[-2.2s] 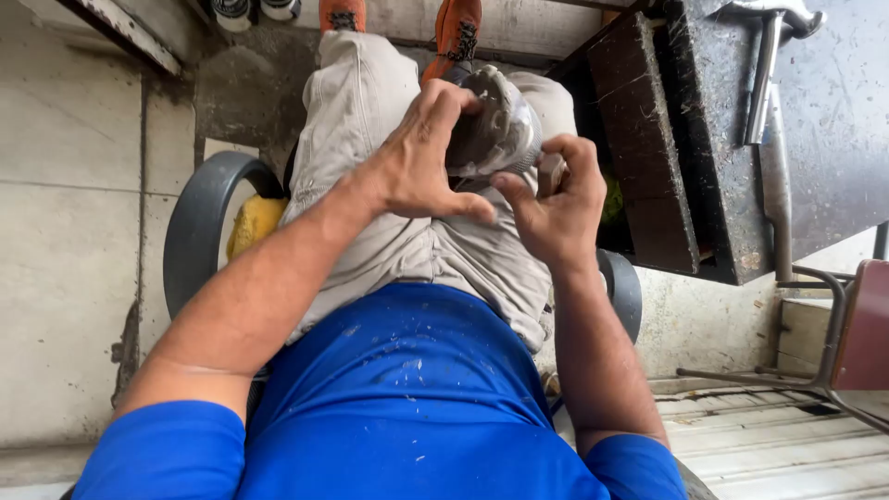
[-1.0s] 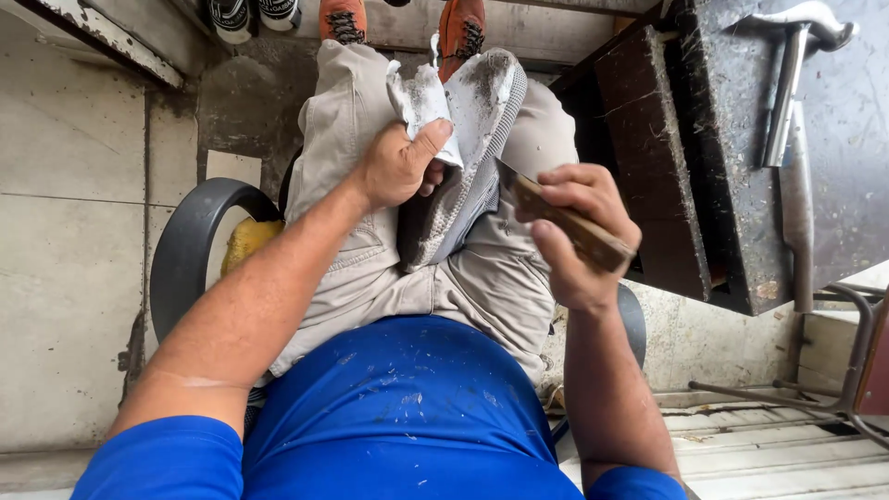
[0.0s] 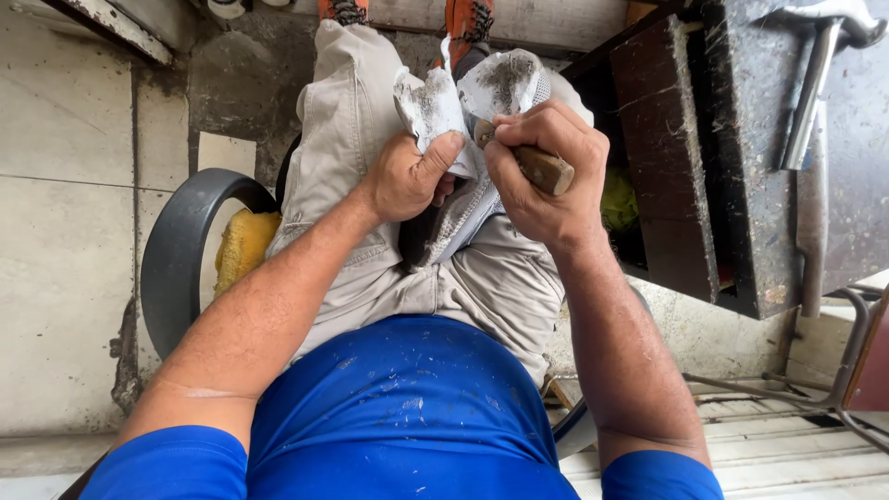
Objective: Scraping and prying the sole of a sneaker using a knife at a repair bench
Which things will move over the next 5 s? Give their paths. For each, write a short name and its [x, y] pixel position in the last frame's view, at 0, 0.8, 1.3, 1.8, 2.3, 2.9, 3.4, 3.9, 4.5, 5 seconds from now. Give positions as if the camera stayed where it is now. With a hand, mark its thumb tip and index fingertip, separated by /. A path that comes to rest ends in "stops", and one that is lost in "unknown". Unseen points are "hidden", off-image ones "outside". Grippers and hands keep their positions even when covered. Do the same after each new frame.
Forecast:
gray sneaker with peeling white sole: [469, 156] [464, 162] [478, 161] [471, 162] [467, 170] [474, 170] [480, 174] [479, 177] [481, 164] [477, 172]
short wooden-handled knife: [525, 157] [513, 146] [539, 167] [531, 214] [520, 172] [514, 162] [536, 185] [540, 215] [615, 218] [518, 160]
left hand: [460, 132]/[451, 184] [448, 143]/[447, 193] [456, 166]/[457, 181] [439, 170]/[440, 197] [454, 173]/[454, 217] [454, 180]/[457, 219] [459, 178]/[458, 208] [460, 186]/[450, 213] [456, 179]/[442, 213] [453, 179]/[454, 210]
right hand: [493, 139]/[499, 143] [478, 135]/[486, 129] [500, 153]/[508, 154] [501, 210]/[510, 209] [484, 167]/[493, 161] [472, 157]/[495, 148] [509, 188]/[513, 176] [496, 216]/[501, 208] [603, 216]/[591, 200] [490, 166]/[498, 150]

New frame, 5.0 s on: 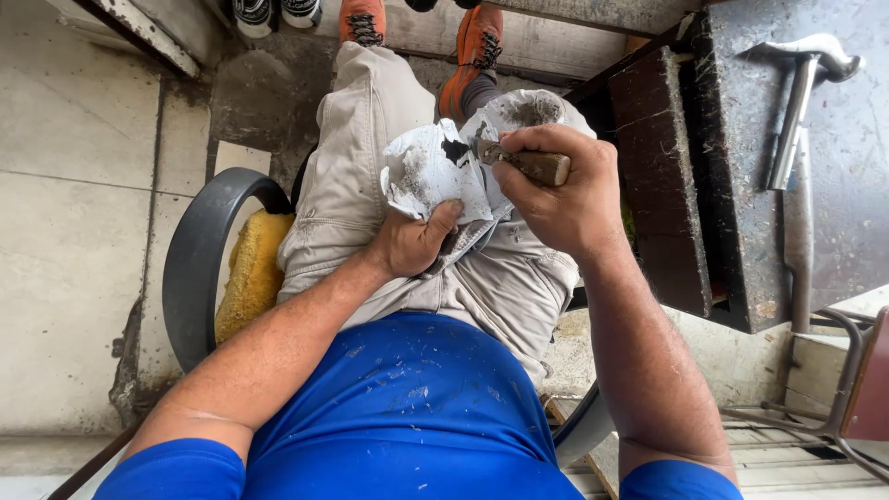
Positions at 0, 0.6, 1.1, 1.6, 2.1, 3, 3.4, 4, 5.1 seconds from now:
gray sneaker with peeling white sole: [483, 175] [490, 174] [482, 175] [490, 183] [483, 182] [486, 152] [478, 155] stops
short wooden-handled knife: [522, 160] [552, 196] [523, 168] [544, 234] [518, 181] [606, 270] [543, 247] [488, 216] [481, 216]
left hand: [462, 180]/[461, 211] [459, 181]/[455, 205] [458, 191]/[451, 205] [462, 195]/[452, 202] [469, 203]/[467, 196] [516, 154]/[472, 168] [461, 160]/[448, 182] [451, 161]/[446, 184] [463, 161]/[456, 193]
right hand: [497, 166]/[505, 151] [518, 196]/[528, 189] [492, 167]/[504, 157] [517, 235]/[523, 228] [490, 181]/[502, 169] [598, 297]/[596, 265] [548, 280]/[558, 238] [493, 244]/[493, 212] [493, 237]/[487, 223]

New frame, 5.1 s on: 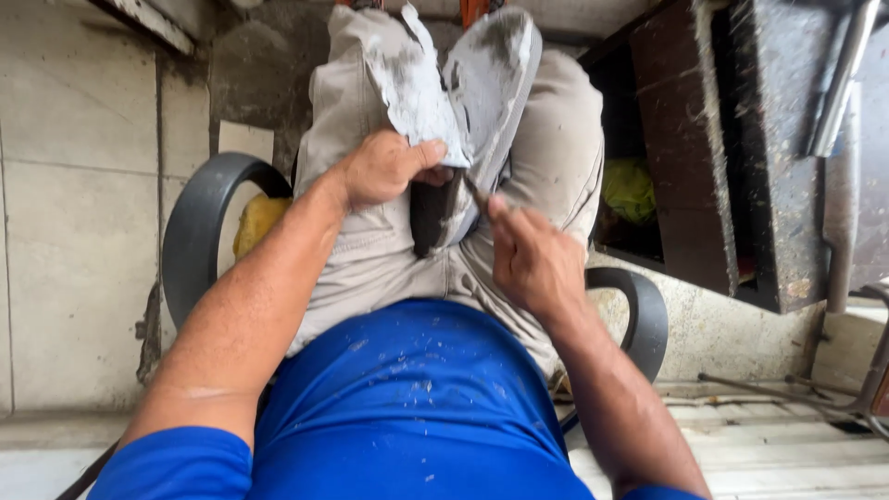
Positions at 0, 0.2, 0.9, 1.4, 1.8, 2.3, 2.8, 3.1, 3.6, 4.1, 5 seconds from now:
short wooden-handled knife: [482, 203] [499, 190] [491, 168] [490, 193] [479, 209] [481, 212] [478, 171] [465, 173] [458, 159] [466, 171] [454, 178]
left hand: [461, 144]/[456, 178] [462, 154]/[445, 181] [458, 155]/[438, 186] [435, 165]/[410, 200] [438, 153]/[434, 184] [481, 152]/[450, 163] [446, 157]/[437, 168] [452, 158]/[444, 169] [444, 160]/[432, 176] [438, 163]/[430, 180] [437, 171]/[428, 184]
right hand: [494, 225]/[488, 210] [518, 213]/[507, 192] [508, 196]/[499, 169] [516, 221]/[500, 203] [494, 241]/[483, 218] [493, 250]/[484, 212] [486, 198]/[486, 166] [477, 198]/[469, 175] [467, 187]/[467, 158] [479, 201]/[475, 174] [459, 204]/[454, 187]

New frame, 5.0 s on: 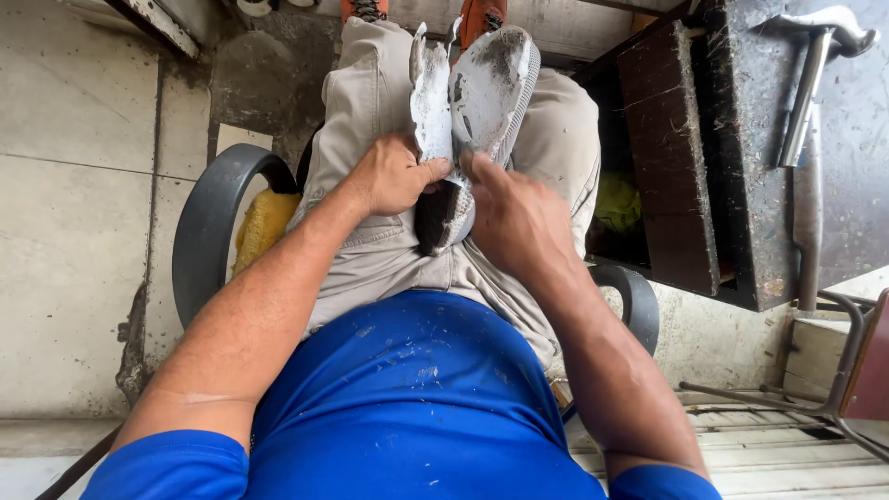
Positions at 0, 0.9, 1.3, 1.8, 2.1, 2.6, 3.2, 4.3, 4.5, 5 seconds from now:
gray sneaker with peeling white sole: [476, 136] [488, 137] [501, 222] [431, 222] [422, 219] [443, 197] [433, 216] [450, 211] stops
short wooden-handled knife: [469, 164] [529, 211] [651, 225] [535, 245] [486, 260] [517, 192] [543, 240] [510, 220] [564, 210] [567, 214]
left hand: [449, 161]/[439, 173] [466, 165]/[447, 174] [470, 193]/[488, 216] [408, 273]/[405, 248] [420, 155]/[399, 167] [481, 235]/[456, 185] [519, 184]/[452, 189] [537, 171]/[481, 186] [534, 164]/[475, 177] [533, 163]/[476, 180]
right hand: [475, 188]/[469, 173] [525, 239]/[528, 211] [594, 255]/[603, 261] [484, 274]/[499, 279] [438, 258]/[476, 256] [455, 185]/[497, 207] [562, 255]/[562, 233] [549, 236]/[520, 221] [599, 221]/[579, 212] [597, 230]/[568, 207]

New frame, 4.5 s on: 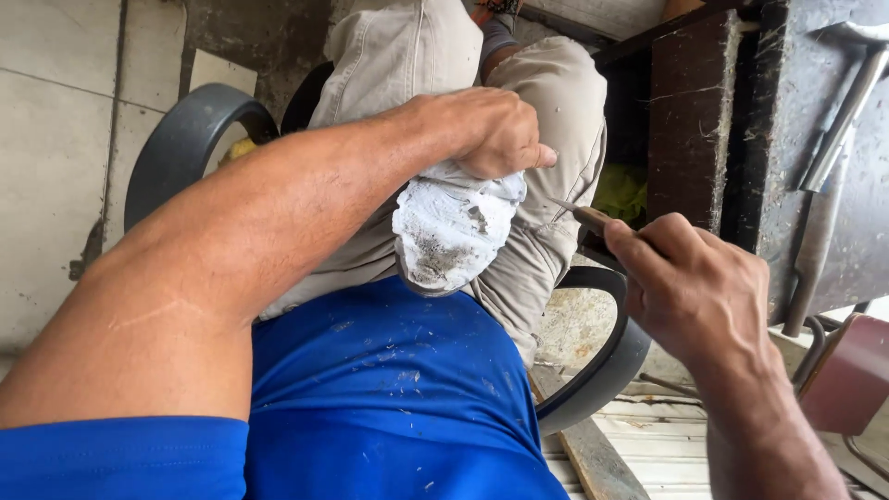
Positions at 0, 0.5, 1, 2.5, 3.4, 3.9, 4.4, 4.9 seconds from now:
gray sneaker with peeling white sole: [461, 197] [463, 198] [469, 200] [460, 201] [467, 199] [454, 203] [497, 221] [486, 221]
short wooden-handled knife: [590, 218] [591, 221] [542, 218] [512, 206] [667, 257] [566, 267] [603, 256] [554, 255]
left hand: [562, 159]/[494, 167] [561, 157]/[494, 168] [566, 150]/[496, 163] [551, 150]/[494, 147] [564, 148]/[483, 153] [440, 204]/[430, 183] [526, 210]/[499, 193] [558, 164]/[500, 151]
right hand: [629, 236]/[608, 223] [623, 243]/[594, 214] [585, 246]/[556, 222] [539, 238]/[521, 209] [650, 282]/[664, 249] [560, 276]/[554, 261] [554, 278]/[582, 246] [514, 270]/[528, 250]

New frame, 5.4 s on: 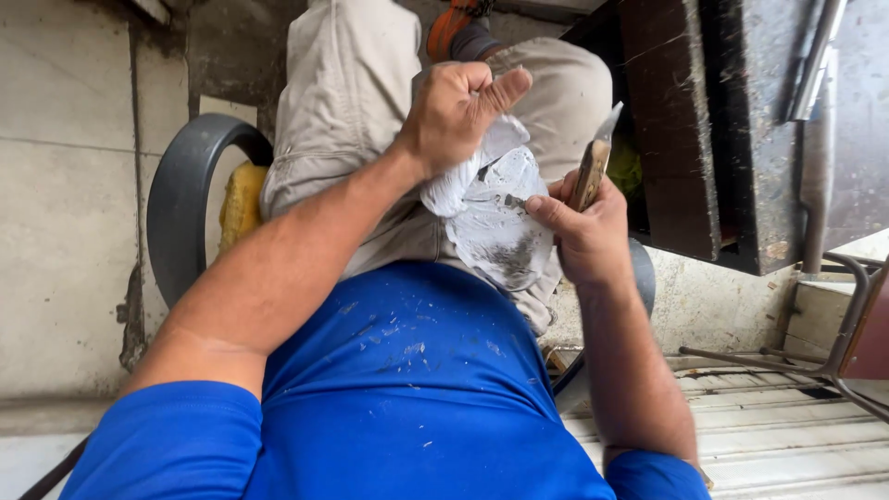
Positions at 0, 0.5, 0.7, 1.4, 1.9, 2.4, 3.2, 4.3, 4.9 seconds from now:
gray sneaker with peeling white sole: [486, 192] [541, 145] [544, 129] [524, 126] [501, 111] [497, 121] [503, 154] [512, 131] [493, 128]
short wooden-handled knife: [593, 164] [701, 161] [706, 154] [632, 77] [637, 68] [634, 76] [604, 212] [565, 168] [514, 182]
left hand: [519, 83]/[470, 119] [561, 93]/[498, 100] [556, 90]/[503, 69] [524, 94]/[480, 103] [427, 153]/[383, 157] [387, 201]/[345, 204] [459, 170]/[466, 99] [449, 154]/[436, 144] [502, 105]/[509, 65]
right hand: [528, 204]/[560, 202] [608, 202]/[666, 201] [617, 174]/[661, 182] [566, 100]/[589, 99] [568, 93]/[606, 101] [563, 102]/[602, 107] [548, 211]/[579, 229] [517, 191]/[548, 192] [505, 195]/[530, 195]

